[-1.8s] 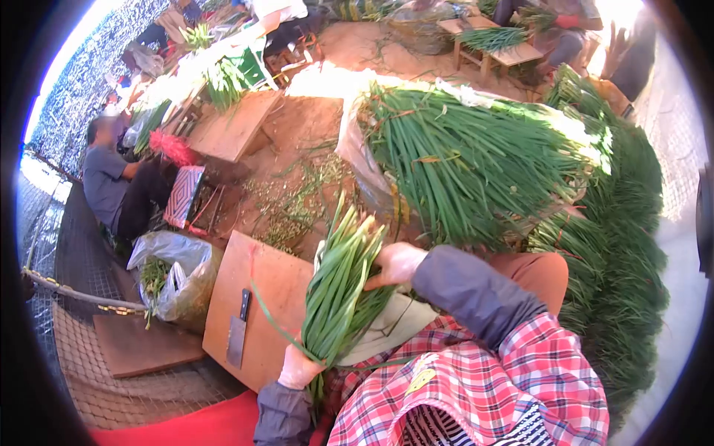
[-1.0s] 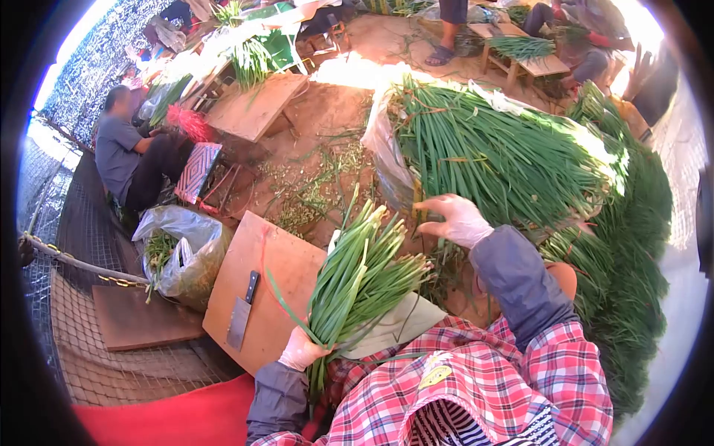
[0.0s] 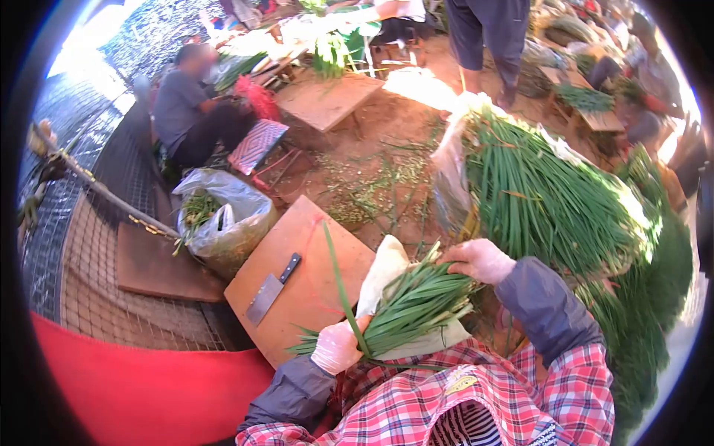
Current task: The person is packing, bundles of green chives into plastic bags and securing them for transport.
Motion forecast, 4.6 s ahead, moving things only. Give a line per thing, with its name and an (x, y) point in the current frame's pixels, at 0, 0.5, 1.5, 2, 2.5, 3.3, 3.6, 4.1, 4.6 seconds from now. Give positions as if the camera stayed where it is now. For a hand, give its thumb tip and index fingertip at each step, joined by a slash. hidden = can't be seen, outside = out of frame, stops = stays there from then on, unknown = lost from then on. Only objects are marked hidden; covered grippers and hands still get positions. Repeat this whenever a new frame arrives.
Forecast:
bunch of green chives: (411, 306) (409, 304) (275, 280) (272, 285) (377, 278) (391, 299) (381, 296) (388, 296) (390, 297)
left hand: (366, 343)/(370, 318) (362, 345)/(366, 312) (287, 333)/(289, 320) (284, 348)/(289, 338) (364, 358)/(365, 341) (362, 354)/(361, 327) (358, 353)/(359, 335) (362, 351)/(363, 333) (361, 349)/(363, 330)
right hand: (451, 272)/(444, 262) (471, 242)/(474, 241) (544, 191)/(557, 163) (552, 197)/(558, 176) (437, 248)/(433, 236) (438, 257)/(440, 255) (498, 264)/(499, 253) (469, 247)/(471, 239) (495, 260)/(494, 254)

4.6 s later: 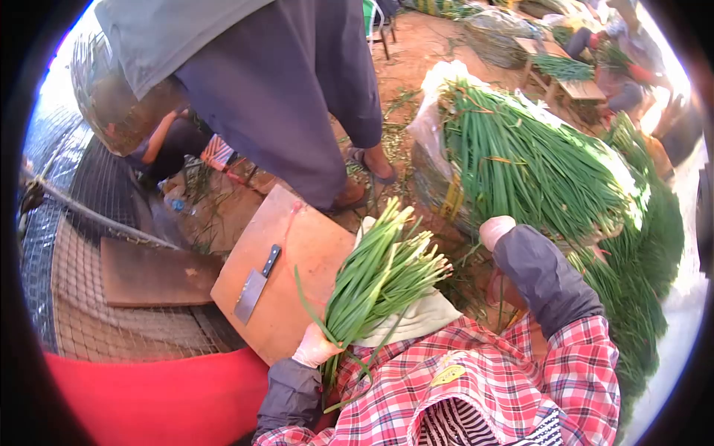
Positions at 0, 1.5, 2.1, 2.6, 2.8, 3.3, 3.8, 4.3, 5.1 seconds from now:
bunch of green chives: (374, 281) (383, 282) (395, 295) (401, 301) (394, 309) (399, 308) (399, 305) (394, 295) (404, 286)
left hand: (350, 338)/(350, 318) (353, 337)/(349, 307) (345, 335)/(351, 309) (343, 334)/(355, 308) (343, 333)/(357, 309) (343, 332)/(361, 307) (342, 332)/(356, 308) (354, 334)/(351, 301) (352, 339)/(348, 310)
right hand: (481, 234)/(480, 228) (421, 229)/(417, 223) (435, 228)/(430, 208) (440, 259)/(441, 253) (427, 287)/(418, 272) (439, 267)/(437, 259) (474, 252)/(466, 234) (462, 223)/(461, 224) (472, 222)/(473, 217)

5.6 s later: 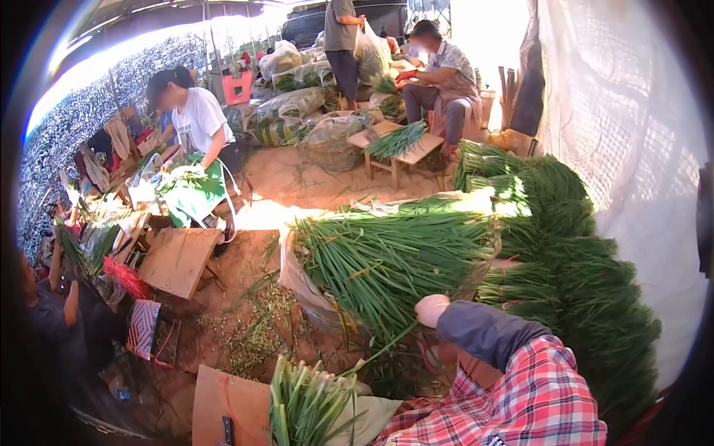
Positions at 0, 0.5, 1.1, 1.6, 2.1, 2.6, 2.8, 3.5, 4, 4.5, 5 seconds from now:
bunch of green chives: hidden hidden (294, 371) (295, 385) (288, 394) (304, 409) (301, 410) (300, 409) (300, 409) (306, 409) (310, 410)

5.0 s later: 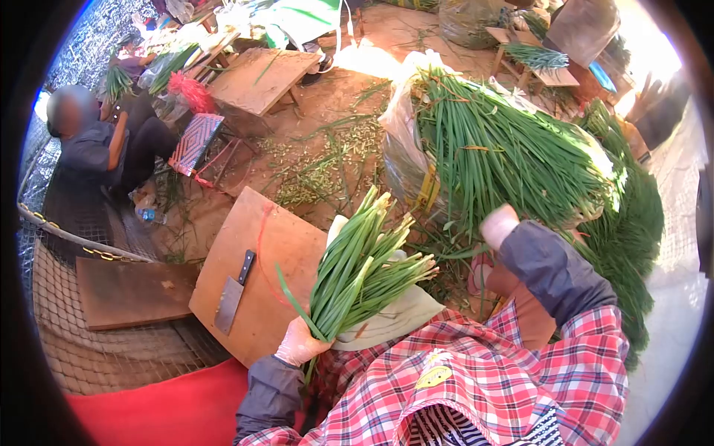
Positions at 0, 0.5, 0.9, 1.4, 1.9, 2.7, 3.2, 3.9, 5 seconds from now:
bunch of green chives: (357, 277) (354, 279) (362, 281) (361, 282) (359, 292) (348, 288) (368, 287) (362, 293) (347, 287)
left hand: (334, 333)/(333, 311) (345, 338)/(338, 308) (337, 336)/(321, 302) (328, 336)/(317, 306) (319, 347)/(309, 319) (331, 359)/(331, 340) (340, 355)/(342, 337) (324, 358)/(322, 334) (324, 351)/(321, 331)
right hand: (485, 236)/(485, 232) (367, 275)/(372, 266) (421, 247)/(423, 234) (388, 281)/(383, 270) (444, 253)/(429, 223) (450, 245)/(448, 225) (406, 272)/(389, 249) (466, 254)/(466, 244) (459, 252)/(458, 244)

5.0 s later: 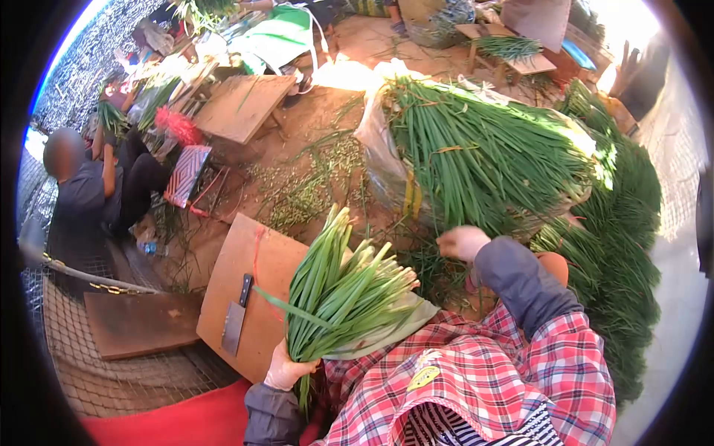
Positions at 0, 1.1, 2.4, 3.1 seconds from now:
bunch of green chives: (335, 299) (357, 291) (345, 289) (341, 286)
left hand: (319, 361)/(315, 342) (336, 366)/(335, 346) (329, 357)/(341, 342) (329, 356)/(342, 342)
right hand: (445, 253)/(444, 246) (400, 282)/(383, 263) (413, 274)/(401, 243) (367, 290)/(367, 282)

